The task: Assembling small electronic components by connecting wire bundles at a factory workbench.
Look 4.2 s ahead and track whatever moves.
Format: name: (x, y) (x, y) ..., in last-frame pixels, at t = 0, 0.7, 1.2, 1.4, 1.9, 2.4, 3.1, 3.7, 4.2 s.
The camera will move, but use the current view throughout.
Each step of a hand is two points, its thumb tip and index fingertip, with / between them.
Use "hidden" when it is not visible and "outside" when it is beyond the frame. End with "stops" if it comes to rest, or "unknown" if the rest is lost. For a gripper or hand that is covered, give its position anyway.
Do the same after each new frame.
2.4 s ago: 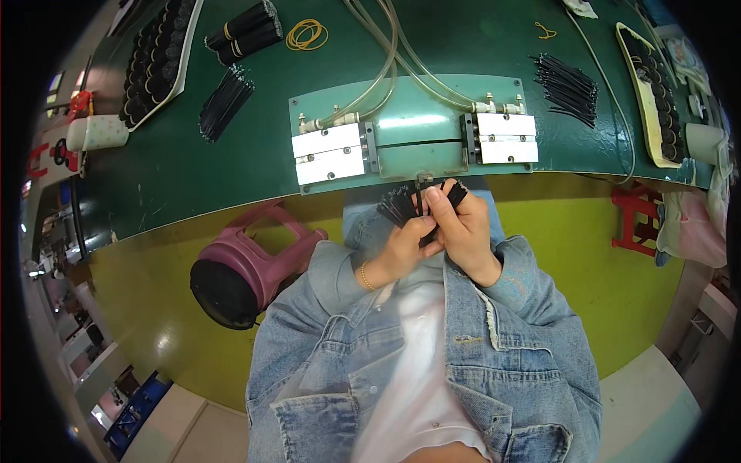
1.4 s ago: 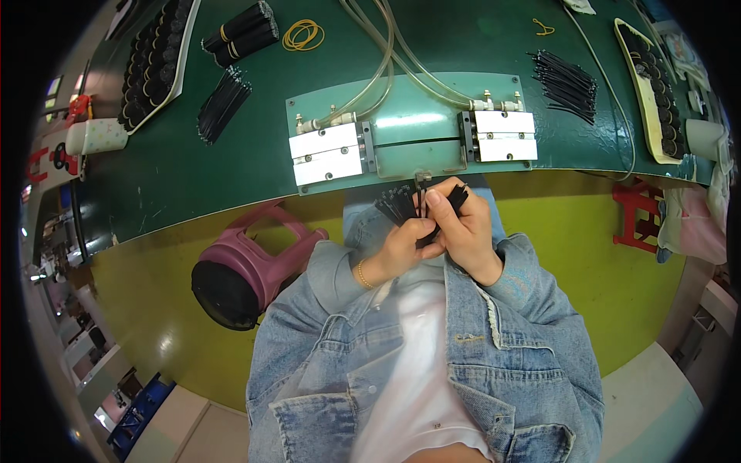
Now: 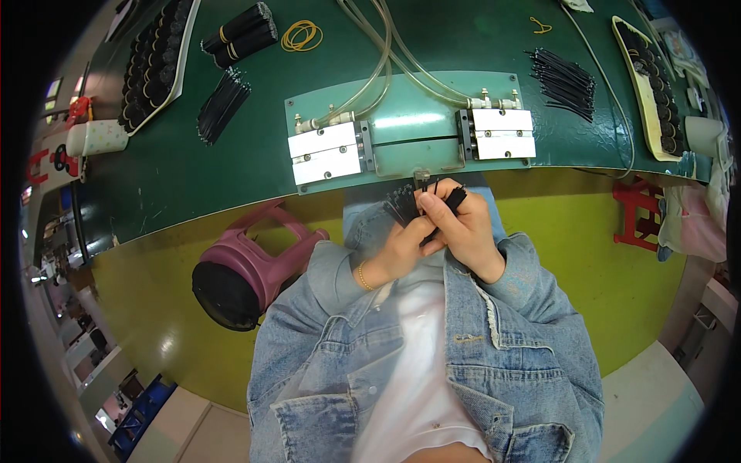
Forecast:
bundle of short black wires: (419, 205) (419, 205) (418, 201) (418, 201) (422, 201) (466, 183) (548, 120) (567, 79) (555, 82)
left hand: (429, 223)/(439, 220) (432, 211)/(443, 215) (425, 211)/(446, 216) (428, 218)/(448, 229) (432, 214)/(441, 226) (467, 213)/(466, 234) (435, 220)/(455, 237) (431, 209)/(438, 229) (251, 187)/(267, 193)
right hand: (428, 197)/(421, 207) (429, 188)/(427, 206) (431, 187)/(428, 210) (428, 193)/(430, 213) (431, 188)/(434, 207) (466, 192)/(458, 203) (563, 121)/(549, 112) (576, 87)/(579, 74) outside

